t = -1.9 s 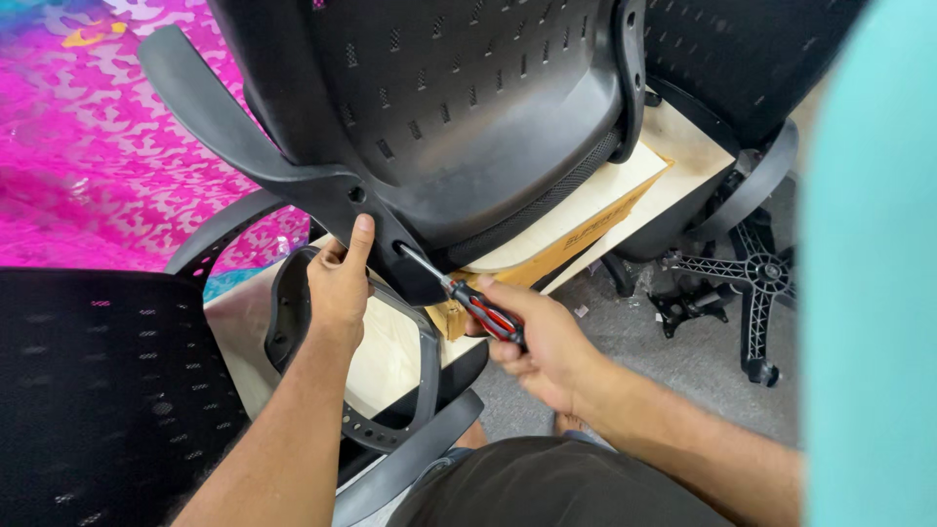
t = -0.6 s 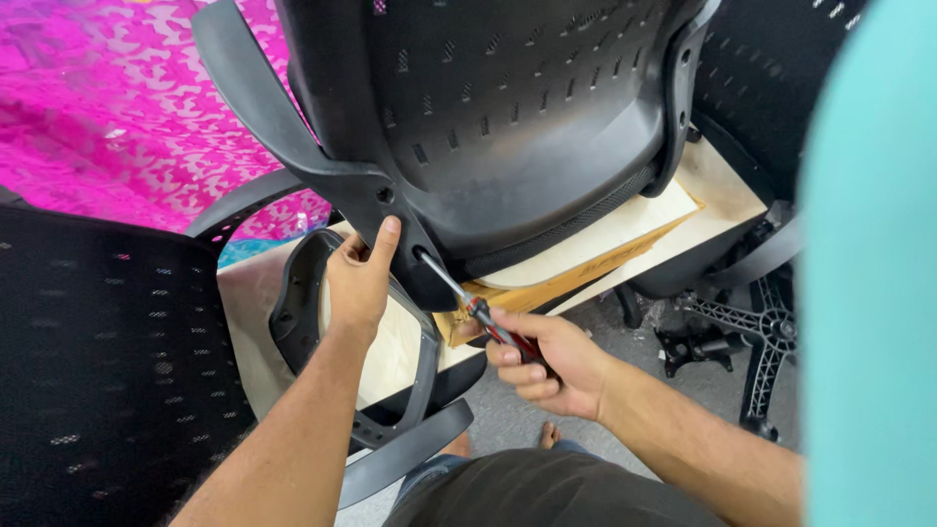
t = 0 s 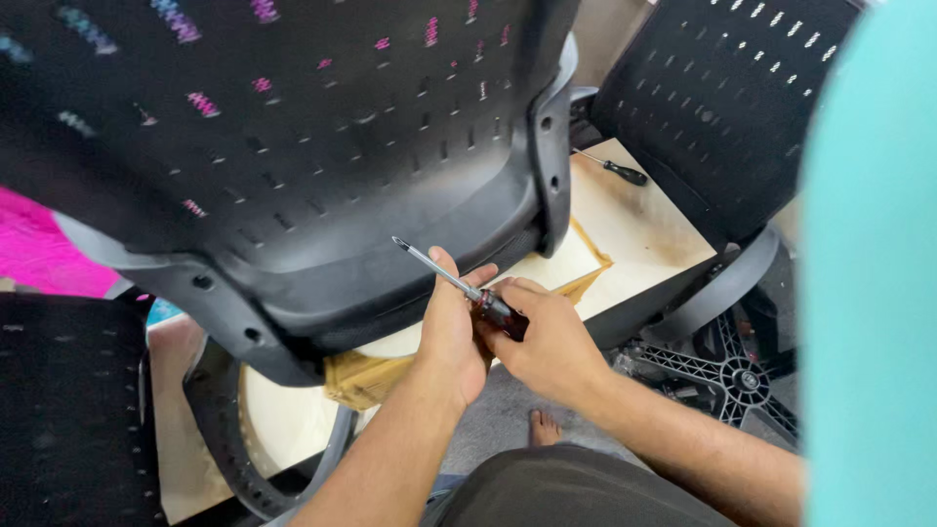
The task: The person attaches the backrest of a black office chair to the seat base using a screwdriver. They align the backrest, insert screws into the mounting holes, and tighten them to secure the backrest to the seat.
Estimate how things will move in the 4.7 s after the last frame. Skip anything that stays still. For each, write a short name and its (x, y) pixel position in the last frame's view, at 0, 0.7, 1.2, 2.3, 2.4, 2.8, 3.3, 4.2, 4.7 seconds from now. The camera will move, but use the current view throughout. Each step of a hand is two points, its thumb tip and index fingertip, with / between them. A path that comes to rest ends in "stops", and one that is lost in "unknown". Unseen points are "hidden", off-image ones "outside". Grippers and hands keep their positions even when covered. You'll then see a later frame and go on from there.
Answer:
red and black screwdriver: (480, 299) (598, 226) (573, 199) (568, 216) (574, 213) (570, 218) (576, 194) (581, 201) (578, 193)
left hand: (434, 252)/(495, 270) (524, 190)/(556, 217) (548, 221)/(532, 210) (553, 212)/(542, 217) (554, 212)/(539, 218) (554, 211)/(543, 216) (554, 209)/(541, 212) (549, 214)/(540, 215) (552, 213)/(540, 220)
right hand: (482, 330)/(490, 316) (576, 245)/(586, 238) (558, 222)/(569, 214) (571, 226)/(570, 214) (569, 226)/(573, 216) (579, 221)/(570, 207) (562, 221)/(566, 214) (566, 218)/(568, 209) (554, 216)/(564, 216)

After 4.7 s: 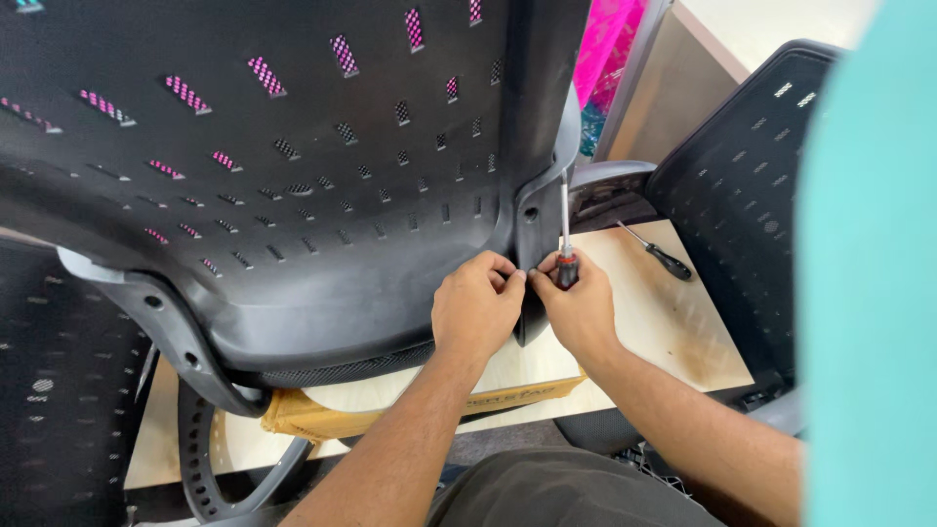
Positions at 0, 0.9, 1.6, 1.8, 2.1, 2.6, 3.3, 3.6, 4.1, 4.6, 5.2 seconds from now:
red and black screwdriver: (565, 255) (577, 365) (568, 356) (567, 354) (568, 354) (568, 348) (575, 349) (578, 349) (585, 330) (581, 333) (578, 344)
left hand: (523, 274)/(513, 277) (529, 280)/(500, 276) (524, 285)/(511, 274) (525, 285)/(511, 274) (525, 285)/(512, 275) (524, 284)/(511, 273) (565, 310)/(572, 329) (557, 304)/(570, 320) (566, 293)/(574, 309) (568, 292)/(574, 312) (559, 294)/(575, 310)
right hand: (535, 274)/(545, 276) (591, 378)/(565, 353) (577, 377)/(564, 346) (569, 382)/(568, 344) (563, 383)/(577, 339) (569, 374)/(566, 338) (565, 388)/(566, 363) (600, 359)/(577, 363) (629, 345)/(606, 354) (607, 345)/(583, 361) (590, 350)/(549, 356)

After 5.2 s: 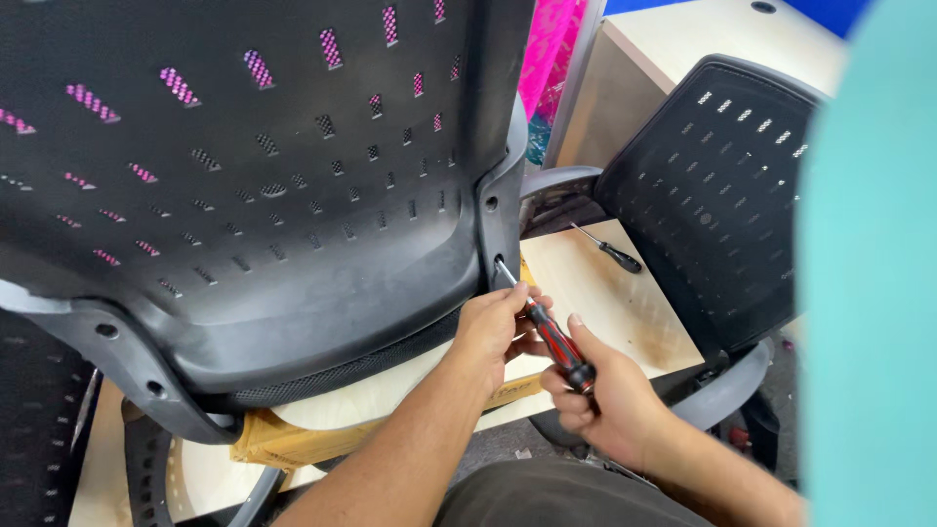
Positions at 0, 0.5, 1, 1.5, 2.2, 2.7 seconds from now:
red and black screwdriver: (548, 326) (525, 340) (546, 325) (553, 318) (546, 317) (541, 325)
left hand: (525, 284)/(541, 298) (517, 282)/(514, 301) (515, 279)/(528, 291) (519, 271)/(535, 284) (514, 269)/(525, 281) (516, 270)/(527, 290)
right hand: (559, 330)/(521, 342) (552, 345)/(548, 339) (561, 324)/(533, 328) (574, 318)/(518, 333) (547, 342)/(528, 334) (560, 326)/(519, 336)

